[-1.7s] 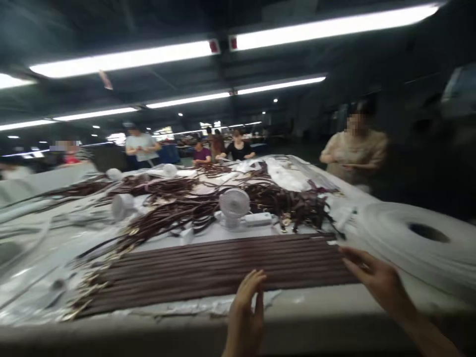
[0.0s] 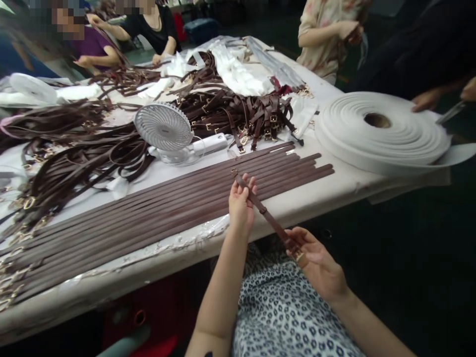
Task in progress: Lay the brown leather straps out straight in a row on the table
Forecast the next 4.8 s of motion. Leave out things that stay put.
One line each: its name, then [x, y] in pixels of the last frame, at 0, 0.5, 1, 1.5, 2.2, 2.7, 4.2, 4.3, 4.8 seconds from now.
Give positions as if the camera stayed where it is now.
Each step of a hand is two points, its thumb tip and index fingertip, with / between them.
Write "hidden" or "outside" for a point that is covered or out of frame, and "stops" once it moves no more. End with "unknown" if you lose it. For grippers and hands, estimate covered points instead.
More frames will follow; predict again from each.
short brown strap with buckle and clasp: [268, 217] [272, 215] [310, 218] [384, 163] [396, 131] [367, 142] [329, 170] [328, 172] [315, 176]
long brown leather strap: [178, 228] [178, 228] [178, 228] [168, 236] [206, 213] [203, 214] [188, 214] [187, 216] [170, 227]
left hand: [249, 187]/[243, 178] [264, 196]/[255, 188] [270, 222]/[272, 217] [236, 233]/[238, 216] [303, 187]/[302, 182] [304, 181]/[304, 175] [295, 191]/[293, 172] [298, 192]/[295, 178] [277, 195]/[278, 183]
right hand: [306, 251]/[296, 229] [317, 231]/[315, 226] [382, 188]/[372, 184] [376, 153]/[367, 152] [400, 89]/[382, 91] [329, 154]/[319, 155] [299, 178]/[306, 186] [302, 178]/[310, 190] [282, 186]/[273, 186]

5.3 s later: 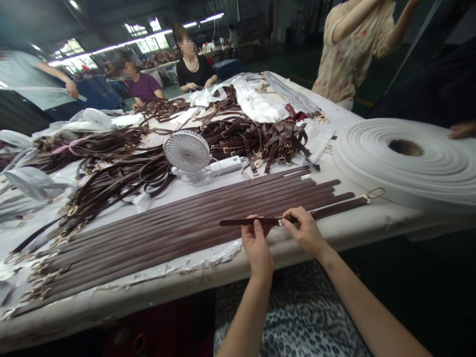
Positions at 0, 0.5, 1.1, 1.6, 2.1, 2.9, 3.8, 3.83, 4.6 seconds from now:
short brown strap with buckle and clasp: [327, 210] [328, 209] [332, 207] [333, 210] [325, 212] [340, 202] [283, 191] [283, 191] [288, 191]
long brown leather strap: [190, 253] [191, 251] [198, 242] [201, 239] [193, 248] [194, 249] [186, 257] stops
left hand: [257, 220]/[255, 219] [252, 219]/[250, 220] [258, 221]/[256, 220] [263, 219]/[261, 218] [266, 227]/[266, 225] [304, 231]/[311, 215] [282, 197]/[294, 190] [282, 196]/[294, 189] [286, 198]/[301, 199]
right hand: [283, 219]/[284, 223] [281, 220]/[283, 221] [281, 217]/[285, 222] [285, 220]/[288, 225] [284, 224]/[290, 230] [319, 232]/[315, 228] [303, 219]/[298, 232] [301, 220]/[297, 237] [299, 228]/[304, 249]

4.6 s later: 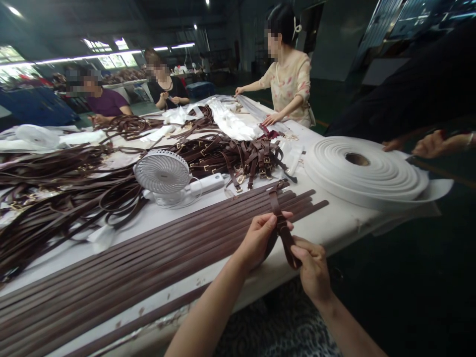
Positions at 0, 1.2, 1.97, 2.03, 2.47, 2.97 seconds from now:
short brown strap with buckle and clasp: [277, 208] [279, 205] [280, 205] [283, 201] [274, 201] [263, 202]
long brown leather strap: [171, 306] [172, 303] [177, 302] [182, 295] [230, 262] [272, 232]
right hand: [292, 245]/[301, 267] [278, 236]/[272, 232] [281, 229]/[278, 225] [281, 228]/[278, 224] unknown

